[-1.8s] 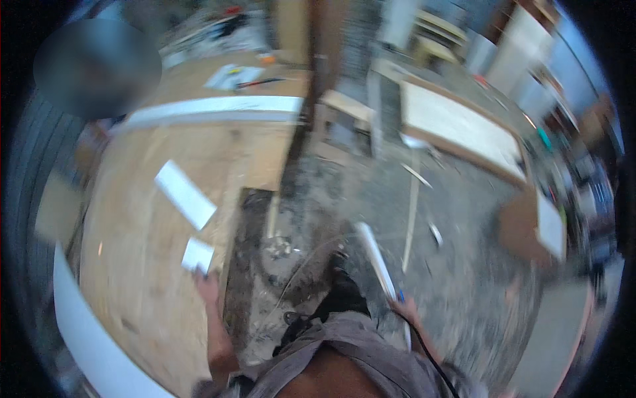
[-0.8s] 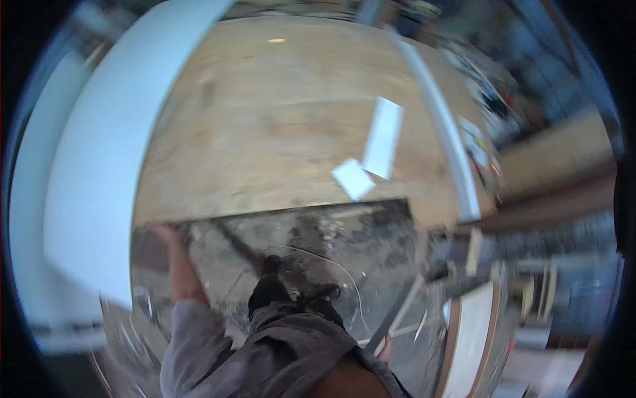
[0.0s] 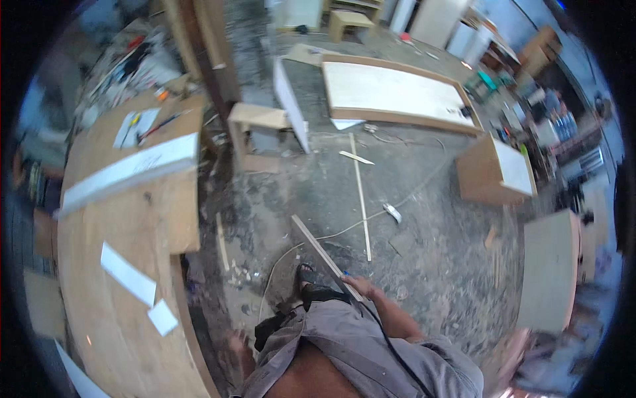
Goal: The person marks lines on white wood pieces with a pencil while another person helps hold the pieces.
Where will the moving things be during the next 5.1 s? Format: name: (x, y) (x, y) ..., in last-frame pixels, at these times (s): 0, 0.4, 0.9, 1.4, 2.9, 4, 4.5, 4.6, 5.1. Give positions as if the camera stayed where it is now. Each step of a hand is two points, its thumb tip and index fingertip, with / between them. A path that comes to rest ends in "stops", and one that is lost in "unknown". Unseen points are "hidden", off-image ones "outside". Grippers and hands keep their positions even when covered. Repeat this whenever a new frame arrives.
long white wood board: (333, 271) (356, 219) (360, 130) (360, 94) (241, 25) (140, 65) (96, 96) (89, 106) (78, 147)
blue marking pencil: (347, 277) (365, 206) (381, 124) (403, 111) (266, 17) (143, 55) (98, 90) (91, 101) (81, 143)
left hand: (238, 328)/(233, 327) (336, 244)/(336, 241) (366, 161)/(363, 167) (360, 98)/(360, 105) (245, 22)/(243, 27) (148, 57)/(147, 61) (106, 97)/(103, 104) (96, 110)/(95, 117) (77, 134)/(77, 138)
right hand: (341, 278)/(345, 283) (362, 211)/(353, 225) (381, 123)/(373, 136) (397, 108)/(399, 120) (252, 18)/(254, 21) (144, 57)/(145, 60) (97, 91)/(96, 94) (90, 102)/(90, 104) (81, 141)/(82, 143)

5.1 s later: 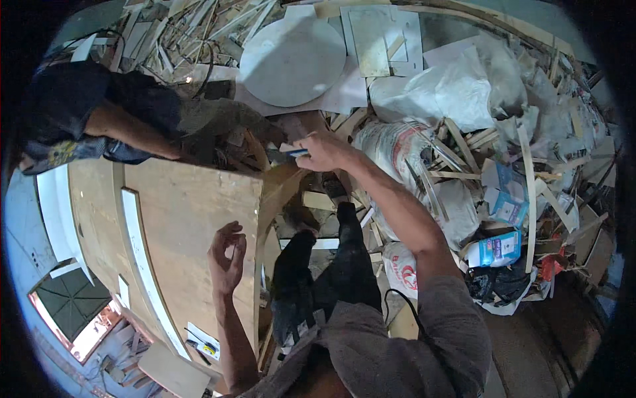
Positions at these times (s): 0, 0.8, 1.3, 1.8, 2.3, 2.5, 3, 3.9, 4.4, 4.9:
long white wood board: (293, 133) (294, 172) (283, 170) (287, 170) (288, 169) (289, 166) (285, 165) (285, 163) (282, 161) (282, 158)
blue marking pencil: (297, 152) (307, 189) (291, 178) (290, 180) (294, 182) (286, 180) (283, 177) (271, 173) (274, 166) (279, 167)
left hand: (239, 237)/(236, 224) (279, 179)/(275, 173) (258, 185)/(258, 179) (263, 192)/(255, 183) (266, 185)/(261, 176) (268, 185)/(262, 172) (224, 176)/(227, 172) (221, 187)/(219, 180) (230, 182)/(230, 183) (236, 183)/(229, 169)
right hand: (300, 161)/(302, 152) (297, 189)/(303, 185) (279, 180)/(284, 184) (280, 181)/(283, 188) (286, 179)/(290, 182) (279, 182)/(284, 181) (277, 183)/(282, 184) (266, 183)/(276, 182) (266, 176)/(272, 176) (273, 178)/(278, 177)

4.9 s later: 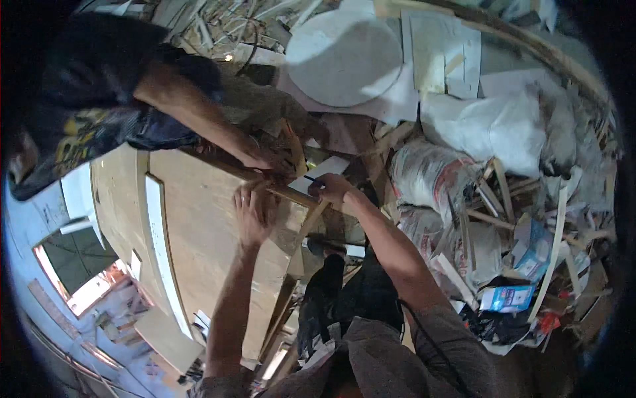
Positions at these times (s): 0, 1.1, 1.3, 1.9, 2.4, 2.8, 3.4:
left hand: (271, 204)/(266, 188) (389, 324)/(394, 317) (364, 355)/(367, 349) (386, 342)/(390, 337) (382, 377)/(382, 373) (370, 379)/(374, 375) outside
right hand: (308, 193)/(313, 191) (308, 304)/(311, 299) (302, 319)/(304, 316) (310, 342)/(313, 336) (328, 370)/(327, 363) (324, 391)/(326, 388) (314, 390)/(314, 388)

